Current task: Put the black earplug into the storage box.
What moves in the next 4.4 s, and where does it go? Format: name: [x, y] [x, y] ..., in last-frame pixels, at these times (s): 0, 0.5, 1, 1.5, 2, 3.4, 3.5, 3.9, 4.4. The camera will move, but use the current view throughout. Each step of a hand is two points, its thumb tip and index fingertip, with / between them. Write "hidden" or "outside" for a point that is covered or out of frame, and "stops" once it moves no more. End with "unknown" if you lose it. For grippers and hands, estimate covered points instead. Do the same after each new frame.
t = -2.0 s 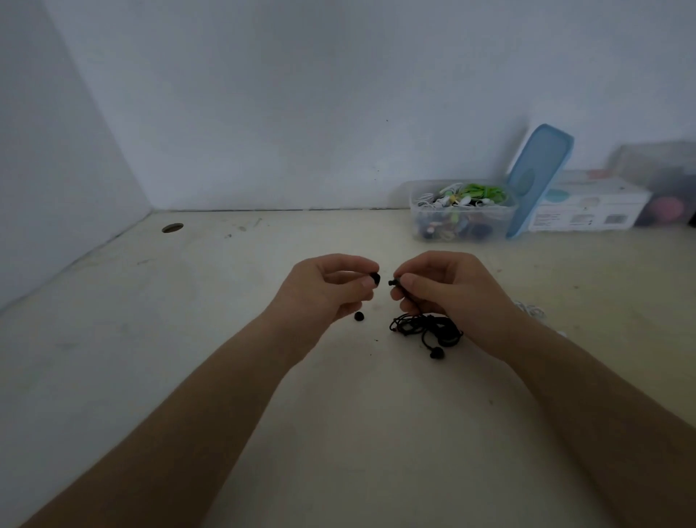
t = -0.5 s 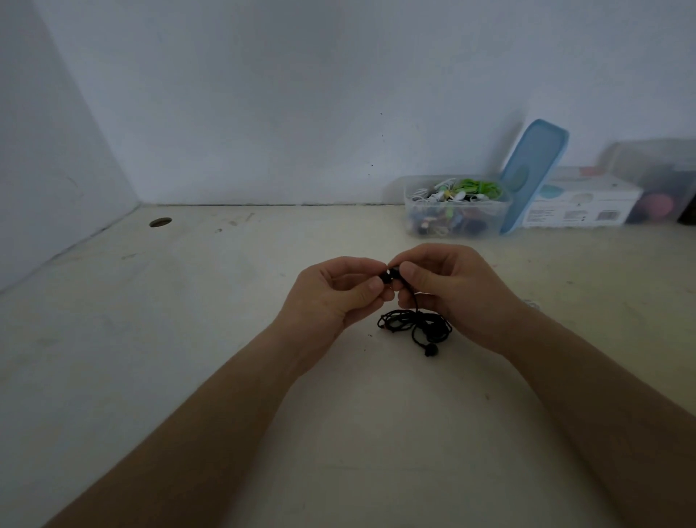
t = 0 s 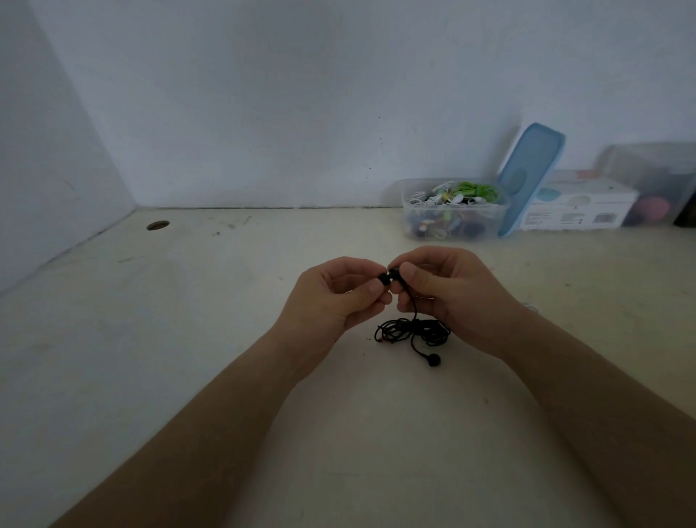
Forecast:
left hand: [378, 288]/[383, 276] [378, 291]/[385, 279] [380, 290]/[386, 278] [380, 292]/[387, 281] [380, 288]/[386, 275] [381, 279]/[382, 273] [380, 275]/[384, 269] [385, 281]/[392, 261] [389, 303]/[394, 285]
right hand: [404, 272]/[389, 272] [401, 274]/[387, 274] [403, 274]/[388, 276] [399, 278]/[386, 278] [395, 272]/[387, 276] [400, 265]/[389, 270] [400, 263]/[389, 269] [399, 268]/[395, 272] [430, 348]/[444, 333]

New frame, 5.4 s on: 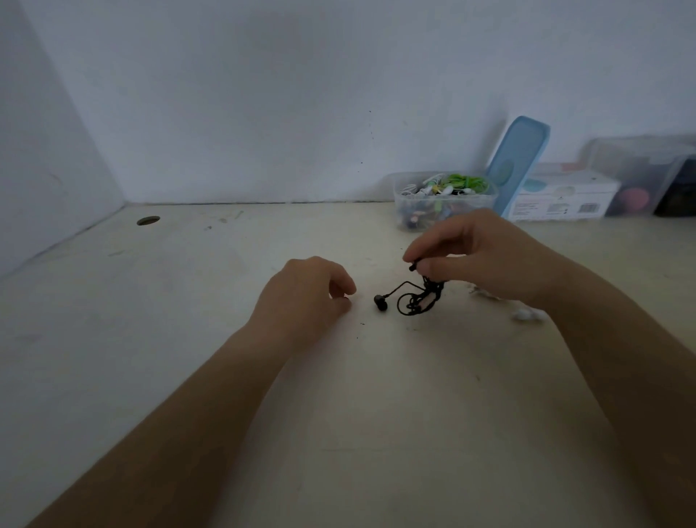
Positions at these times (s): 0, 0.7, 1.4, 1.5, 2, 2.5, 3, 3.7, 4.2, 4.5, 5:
black wired earphones: [422, 295] [419, 296] [408, 300] [411, 301] [409, 304] [405, 305] [402, 305] [401, 305] [399, 303] [402, 300] [404, 297]
black silicone ear tip: hidden [372, 260] [384, 266] [385, 266] [384, 269] [383, 269] [381, 270] [380, 271] [378, 267] [383, 260] [381, 261]
left hand: [347, 297]/[357, 289] [367, 267]/[371, 251] [378, 277]/[381, 259] [377, 278]/[381, 260] [377, 279]/[379, 263] [374, 278]/[380, 263] [372, 279]/[377, 264] [372, 280]/[376, 265] [374, 276]/[374, 263] [376, 268]/[380, 255] [375, 270]/[379, 258]
right hand: [418, 268]/[406, 258] [414, 261]/[406, 250] [403, 264]/[400, 253] [403, 264]/[400, 253] [402, 267]/[399, 256] [400, 270]/[396, 258] [397, 272]/[394, 260] [393, 272]/[390, 260] [389, 268]/[389, 257] [397, 262]/[394, 249] [393, 262]/[392, 249]

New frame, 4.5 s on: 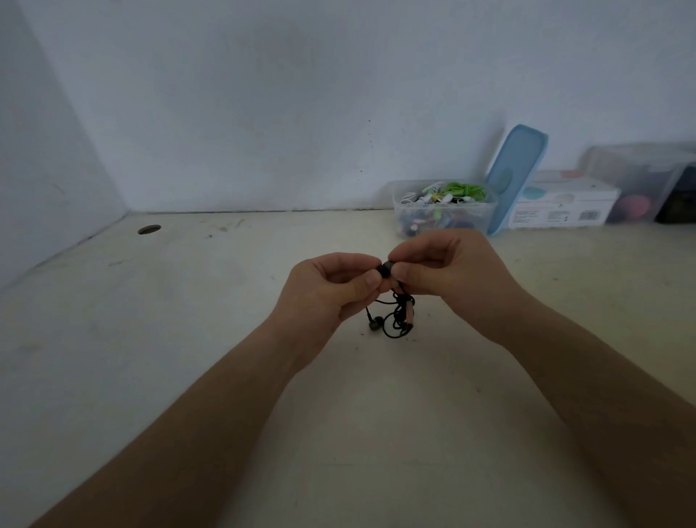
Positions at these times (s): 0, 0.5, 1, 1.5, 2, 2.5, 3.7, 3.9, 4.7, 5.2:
black wired earphones: [401, 310] [402, 308] [399, 308] [401, 306] [400, 306] [398, 314] [402, 307] [399, 311] [405, 317] [416, 317]
black silicone ear tip: [382, 271] [380, 272] [378, 270] [377, 267] [378, 268] [378, 276] [384, 264] [384, 268] [399, 278] hidden
left hand: [375, 279]/[378, 266] [374, 281]/[377, 268] [372, 277]/[376, 265] [372, 276]/[376, 261] [373, 274]/[378, 262] [370, 283]/[381, 273] [377, 271]/[379, 261] [377, 272]/[378, 265] [376, 324]/[396, 313] [412, 327]/[400, 325]
right hand: [396, 272]/[392, 259] [392, 273]/[390, 260] [392, 271]/[391, 258] [388, 266]/[388, 254] [389, 270]/[387, 257] [388, 278]/[386, 267] [393, 267]/[391, 253] [391, 272]/[388, 259] [406, 282]/[393, 278] [406, 277]/[419, 286]

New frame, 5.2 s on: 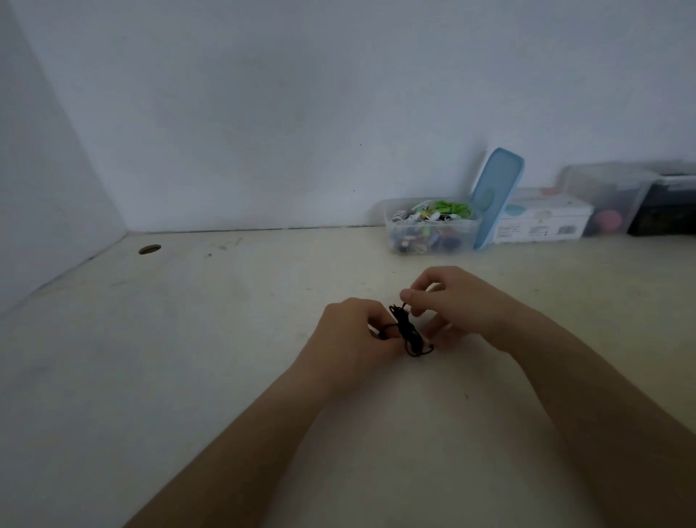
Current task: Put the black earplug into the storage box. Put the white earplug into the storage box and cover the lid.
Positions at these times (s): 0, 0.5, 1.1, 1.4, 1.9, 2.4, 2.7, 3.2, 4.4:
black wired earphones: [408, 330] [420, 229] [425, 212] [420, 212] [419, 218] stops
white wired earphones: hidden [484, 313] [484, 313] [484, 313] [484, 313] [484, 313] [484, 313] [434, 295] [436, 337]
left hand: [404, 339]/[393, 338] [418, 233]/[415, 229] [386, 203]/[401, 200] [402, 208]/[412, 208] [401, 213]/[409, 214] [397, 216]/[410, 210] [434, 265]/[444, 261] [380, 283]/[392, 276] [412, 319]/[417, 312]
right hand: [398, 293]/[410, 300] [423, 202]/[420, 215] [442, 192]/[428, 191] [430, 210]/[427, 205] [432, 214]/[428, 217] [450, 211]/[434, 213] [462, 279]/[462, 273] [434, 302]/[434, 293] [416, 321]/[421, 313]

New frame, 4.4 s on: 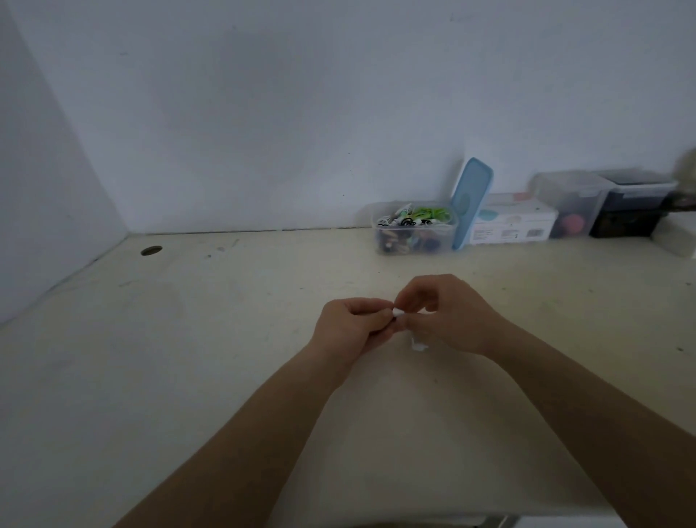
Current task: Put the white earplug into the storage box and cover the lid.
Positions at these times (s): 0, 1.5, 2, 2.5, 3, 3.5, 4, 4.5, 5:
white wired earphones: [412, 331] [377, 307] [382, 302] [382, 303] [386, 303] [386, 307] [387, 307] [386, 307] [377, 302]
left hand: [391, 316]/[397, 309] [348, 282]/[345, 268] [349, 285]/[349, 271] [350, 282]/[344, 269] [347, 281]/[344, 267] [348, 291]/[348, 277] [350, 291]/[349, 278] [351, 286]/[351, 274] [351, 282]/[351, 270]
right hand: [395, 317]/[399, 311] [358, 280]/[355, 279] [364, 276]/[361, 271] [361, 275]/[359, 270] [362, 276]/[360, 271] [364, 285]/[356, 280] [360, 285]/[356, 280] [361, 285]/[357, 279] [384, 290]/[361, 282]

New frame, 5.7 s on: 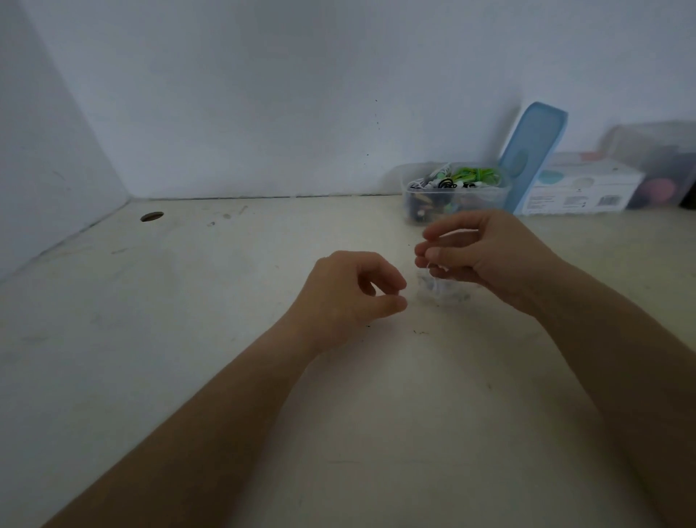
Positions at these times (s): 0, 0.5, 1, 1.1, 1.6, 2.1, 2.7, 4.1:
white wired earphones: [442, 287] [439, 294] [429, 299] [432, 302] [428, 295] [421, 292] [420, 297] [413, 282]
translucent white ear tip: hidden hidden [377, 266] [381, 264] [384, 263] [387, 265] [390, 269] [397, 241]
left hand: [405, 298]/[404, 286] [365, 289]/[374, 285] [377, 273]/[375, 261] [380, 272]/[378, 260] [382, 269]/[384, 253] [379, 274]/[388, 258] [384, 273]/[392, 262] [386, 264]/[398, 253]
right hand: [426, 260]/[424, 240] [405, 267]/[411, 262] [419, 280]/[401, 269] [412, 281]/[400, 268] [405, 273]/[395, 259] [402, 264]/[397, 252] [403, 267]/[395, 258] [417, 246]/[407, 232]

